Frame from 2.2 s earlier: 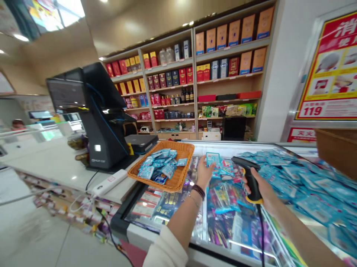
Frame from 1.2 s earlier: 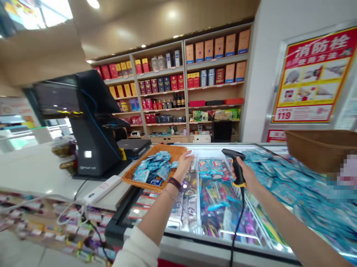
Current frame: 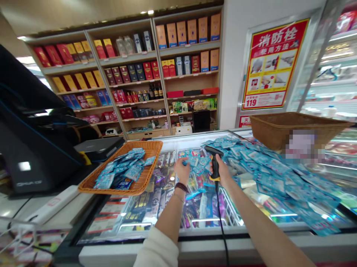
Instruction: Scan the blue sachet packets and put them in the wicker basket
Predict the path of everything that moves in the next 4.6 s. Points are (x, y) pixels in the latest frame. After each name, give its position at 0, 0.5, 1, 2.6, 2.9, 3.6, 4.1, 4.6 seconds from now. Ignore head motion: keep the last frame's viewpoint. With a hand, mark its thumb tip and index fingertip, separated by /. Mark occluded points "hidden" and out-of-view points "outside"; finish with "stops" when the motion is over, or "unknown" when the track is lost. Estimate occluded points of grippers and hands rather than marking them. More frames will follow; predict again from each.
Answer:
black and yellow barcode scanner: (215, 160) (209, 163) (207, 165) (196, 161) (182, 157) (216, 156) (205, 166) (203, 167)
blue sachet packet: (189, 161) (183, 162) (181, 164) (164, 151) hidden hidden hidden hidden
left hand: (188, 163)/(188, 159) (186, 163)/(184, 163) (177, 161)/(175, 162) (163, 154)/(158, 152) unknown
right hand: (214, 151)/(212, 158) (207, 155)/(205, 161) (204, 158)/(203, 164) (191, 155)/(193, 162) (177, 151)/(181, 159) (215, 150)/(212, 156) (202, 158)/(202, 165) (201, 160)/(200, 167)

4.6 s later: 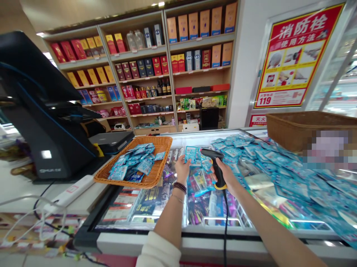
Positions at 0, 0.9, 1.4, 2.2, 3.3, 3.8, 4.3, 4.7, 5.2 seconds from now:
black and yellow barcode scanner: (216, 165) (215, 166) (215, 167) (201, 150) (227, 161) (217, 162) (216, 163) (213, 168) (212, 169)
blue sachet packet: (191, 154) (192, 154) (192, 154) (168, 145) hidden hidden hidden hidden hidden
blue sachet packet: hidden hidden hidden hidden (193, 154) (193, 154) (189, 154) (184, 153) (184, 153)
left hand: (192, 157)/(187, 153) (194, 159)/(190, 156) (193, 158)/(189, 155) (172, 147)/(168, 148) (195, 159)/(190, 152) (193, 160)/(191, 155) (191, 152)/(187, 154) (185, 151)/(184, 155) (185, 152)/(184, 155)
right hand: (214, 157)/(212, 164) (213, 159)/(212, 167) (213, 160)/(212, 168) (198, 143)/(200, 152) (227, 151)/(222, 158) (215, 155)/(213, 162) (216, 155)/(212, 164) (211, 161)/(209, 169) (209, 163)/(208, 169)

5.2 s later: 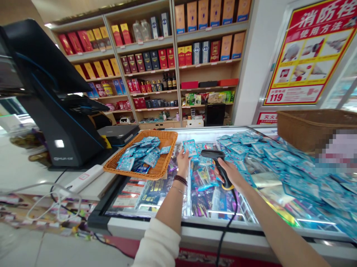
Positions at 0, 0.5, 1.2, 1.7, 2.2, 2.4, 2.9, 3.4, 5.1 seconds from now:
black and yellow barcode scanner: (219, 165) (219, 164) (197, 146) (205, 148) (245, 156) (232, 158) (224, 157) (221, 162) (182, 147)
blue sachet packet: (189, 148) (189, 148) (157, 138) (151, 142) hidden hidden hidden hidden hidden
blue sachet packet: hidden hidden hidden hidden (205, 156) (205, 156) (197, 148) (193, 146) (126, 148)
left hand: (190, 147)/(189, 150) (190, 147)/(188, 149) (160, 136)/(155, 142) (151, 135)/(148, 133) (210, 159)/(203, 153) (208, 162)/(201, 159) (196, 152)/(193, 151) (192, 148)/(189, 149) (130, 149)/(122, 145)
right hand: (215, 159)/(213, 165) (216, 159)/(215, 166) (195, 137)/(195, 147) (202, 139)/(202, 148) (247, 148)/(238, 154) (233, 150)/(226, 156) (224, 150)/(219, 156) (219, 156)/(219, 164) (178, 138)/(180, 148)

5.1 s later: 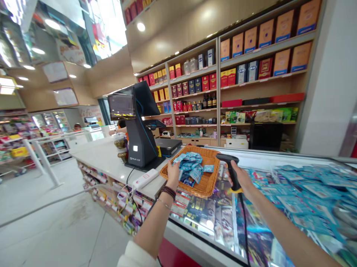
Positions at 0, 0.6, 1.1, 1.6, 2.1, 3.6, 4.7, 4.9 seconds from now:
black and yellow barcode scanner: (231, 169) outside (316, 200) (284, 198) (283, 200) (255, 178) (318, 201) (312, 202)
blue sachet packet: hidden hidden (254, 178) (243, 172) (238, 171) (192, 156) hidden hidden
left hand: (181, 160)/(175, 156) (282, 196)/(278, 184) (262, 186)/(251, 177) (243, 171)/(240, 171) (239, 171)/(236, 169) (189, 150)/(187, 149) (285, 203)/(271, 182) (261, 178)/(250, 184)
right hand: (228, 159)/(229, 170) outside/(347, 197) (321, 189)/(305, 196) (282, 189)/(277, 198) (281, 191)/(277, 202) (250, 168)/(250, 181) (323, 190)/(306, 196) (315, 192)/(299, 197)

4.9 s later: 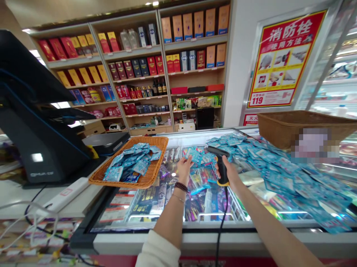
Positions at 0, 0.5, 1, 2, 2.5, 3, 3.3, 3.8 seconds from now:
black and yellow barcode scanner: (220, 162) (217, 165) (214, 168) (206, 155) (180, 153) (201, 150) (222, 153) (217, 163)
blue sachet packet: (195, 158) (193, 156) (186, 154) (174, 150) hidden hidden hidden hidden
right hand: (221, 154)/(215, 160) (216, 159)/(213, 166) (214, 162)/(211, 169) (204, 148)/(202, 156) (178, 145)/(179, 156) (200, 143)/(198, 151) (223, 146)/(217, 153) (216, 154)/(213, 163)

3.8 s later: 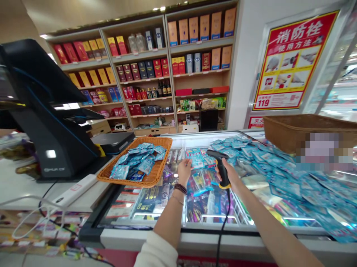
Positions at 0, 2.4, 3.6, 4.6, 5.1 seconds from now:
black and yellow barcode scanner: (221, 165) hidden (217, 161) (212, 165) (188, 154)
blue sachet packet: hidden hidden (192, 156) (188, 153) (152, 149)
left hand: (193, 159)/(192, 162) (170, 155)/(169, 151) (192, 154)/(190, 155) (188, 154)/(187, 155) (157, 148)/(153, 152)

